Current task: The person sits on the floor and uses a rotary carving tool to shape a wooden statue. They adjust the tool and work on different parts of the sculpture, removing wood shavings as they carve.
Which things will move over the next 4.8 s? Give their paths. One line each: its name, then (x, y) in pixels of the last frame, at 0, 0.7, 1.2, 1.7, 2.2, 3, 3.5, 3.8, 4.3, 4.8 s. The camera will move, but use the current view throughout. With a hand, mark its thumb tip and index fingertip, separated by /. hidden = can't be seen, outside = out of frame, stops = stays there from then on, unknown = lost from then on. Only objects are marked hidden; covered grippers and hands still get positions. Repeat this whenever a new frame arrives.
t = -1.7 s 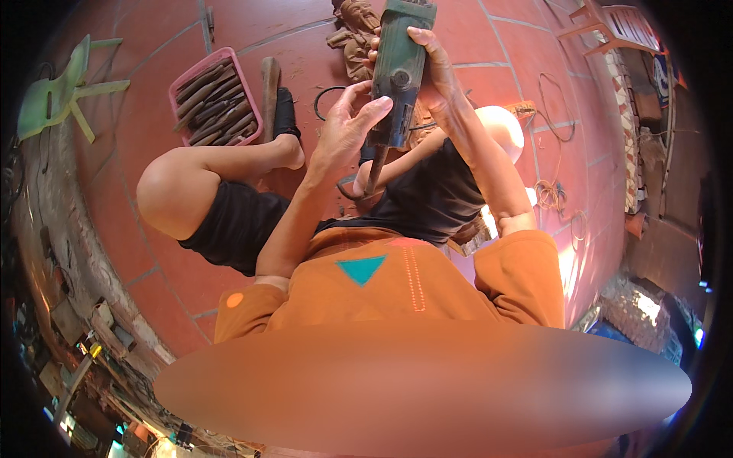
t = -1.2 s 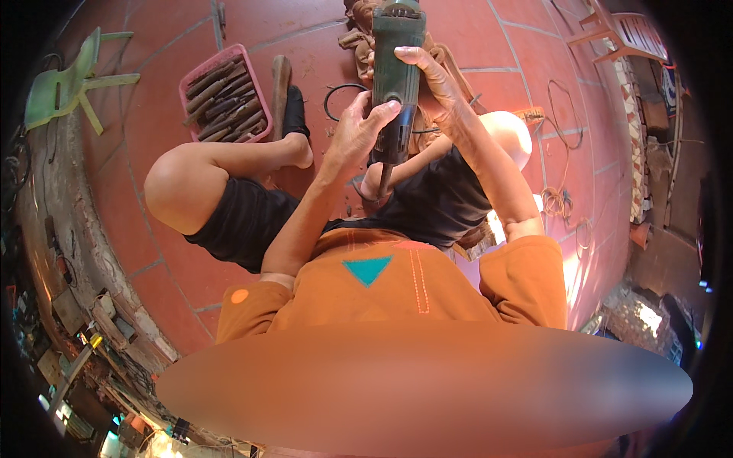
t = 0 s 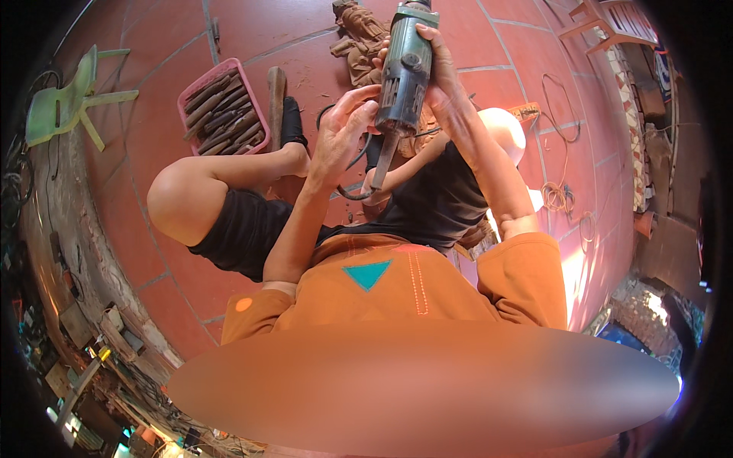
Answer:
left hand: (372, 102)/(380, 89) (390, 120)/(379, 94) (392, 121)/(378, 98) (397, 125)/(383, 101) (398, 126)/(386, 102) (400, 130)/(385, 103) (397, 127)/(385, 101) (396, 127)/(385, 100) (404, 132)/(386, 104) (402, 130)/(386, 103)
right hand: (418, 28)/(386, 36) (423, 28)/(397, 34) stops

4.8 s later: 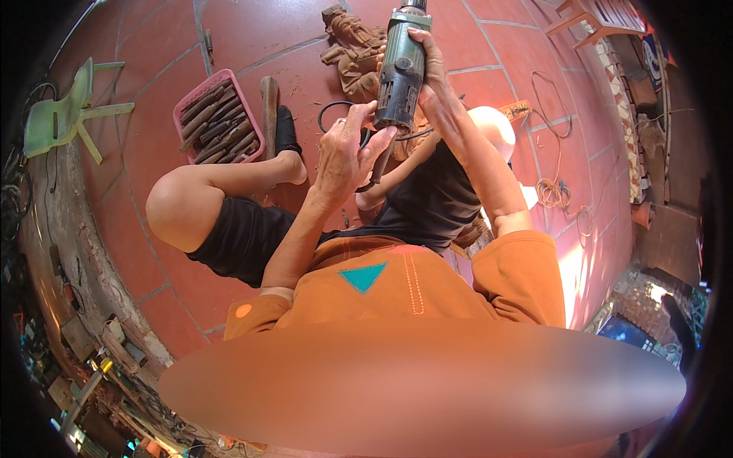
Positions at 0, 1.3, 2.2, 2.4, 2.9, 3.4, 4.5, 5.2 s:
green corded rotary carving tool: (404, 52) (405, 53) (359, 70) (337, 85) (281, 106) (291, 76) (288, 65) (299, 57)
left hand: (391, 131)/(375, 106) (367, 110)/(374, 100) (372, 131)/(343, 88) (346, 149)/(321, 102) (280, 184)/(252, 125) (246, 141)/(250, 81) (230, 107)/(265, 49) (241, 95)/(274, 42)
right hand: (412, 31)/(388, 39) (415, 31)/(378, 32) (360, 66)/(338, 57) (343, 71)/(320, 68) (295, 84)/(270, 84) (336, 54)/(308, 48) (317, 60)/(296, 56) (328, 53)/(304, 49)

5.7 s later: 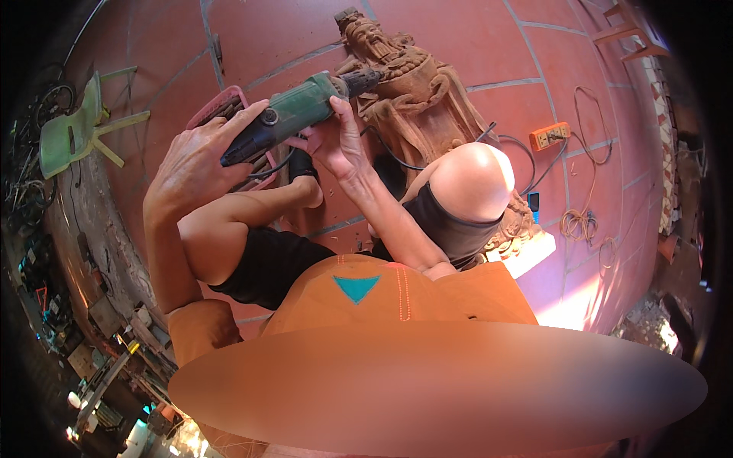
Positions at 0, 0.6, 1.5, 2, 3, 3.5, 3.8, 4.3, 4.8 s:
green corded rotary carving tool: (299, 108) (308, 103) (300, 116) (293, 115) (290, 123) (287, 119) stops
left hand: (241, 164)/(264, 99) (246, 158)/(274, 94) (238, 178)/(258, 109) (232, 178)/(251, 111) (234, 186)/(246, 120) (232, 177)/(244, 116) (225, 184)/(240, 118) stops
right hand: (334, 97)/(308, 83) (342, 94)/(315, 81) (334, 106)/(309, 89) (326, 104)/(304, 87) (328, 111)/(303, 97) (322, 110)/(299, 95) stops

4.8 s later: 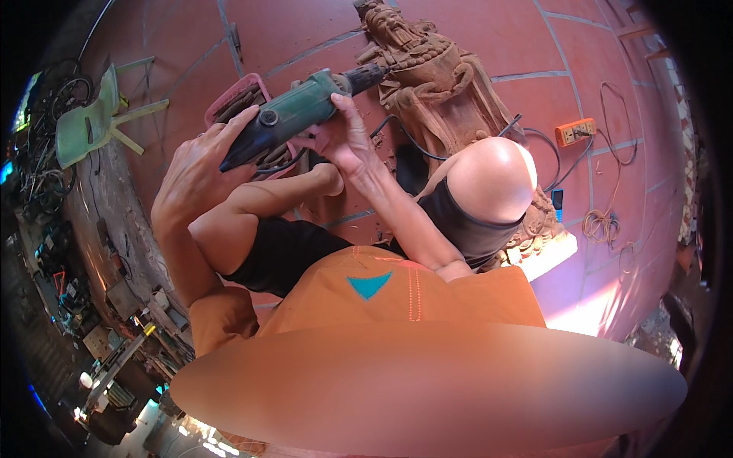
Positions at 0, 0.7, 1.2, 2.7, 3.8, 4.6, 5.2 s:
green corded rotary carving tool: (298, 106) (300, 108) (299, 109) (296, 102) (294, 99) (299, 92) (301, 91)
left hand: (241, 170)/(256, 104) (246, 170)/(258, 104) (243, 172)/(256, 106) (235, 164)/(251, 97) (218, 155)/(209, 88) (229, 157)/(234, 92) (236, 151)/(240, 88)

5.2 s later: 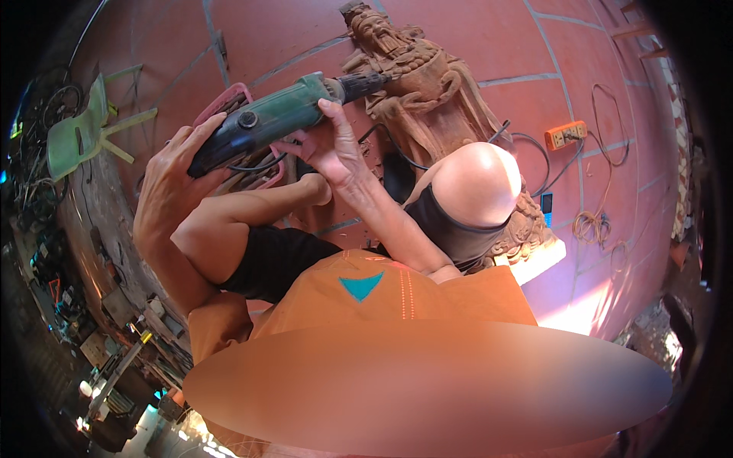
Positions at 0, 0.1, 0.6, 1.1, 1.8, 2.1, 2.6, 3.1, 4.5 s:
green corded rotary carving tool: (284, 110) (283, 110) (284, 113) (284, 116) (281, 114) (298, 103) (296, 108) (283, 117) (311, 98)
left hand: (222, 173)/(223, 111) (222, 173)/(223, 113) (220, 172)/(224, 112) (225, 177)/(224, 119) (222, 179)/(221, 116) (233, 167)/(236, 103) (233, 172)/(235, 108) (224, 181)/(225, 118) (245, 162)/(248, 96)
right hand: (322, 102)/(300, 90) (326, 99)/(301, 89) (353, 85)/(312, 81) (344, 86)/(311, 80) (347, 86)/(313, 79) (361, 78)/(326, 69) (359, 81)/(323, 74) (343, 88)/(312, 83) (369, 74)/(336, 66)

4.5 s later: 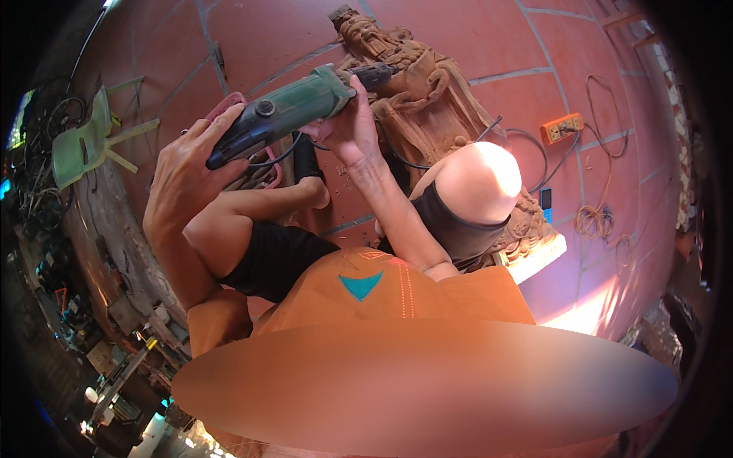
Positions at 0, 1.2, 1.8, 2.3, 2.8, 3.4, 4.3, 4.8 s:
green corded rotary carving tool: (299, 102) (280, 118) (282, 110) (288, 108) (286, 113) (287, 105) (283, 105) (293, 94)
left hand: (238, 164)/(238, 102) (222, 186)/(222, 120) (212, 169)/(221, 111) (230, 176)/(234, 112) (233, 176)/(232, 114) (231, 169)/(232, 105) (229, 165)/(230, 104) (230, 158)/(235, 94)
right hand: (355, 76)/(324, 71) (338, 87)/(307, 83) (340, 80)/(306, 78) (346, 82)/(313, 79) (345, 84)/(315, 79) (345, 76)/(315, 71) (341, 77)/(311, 73) (350, 69)/(316, 63)

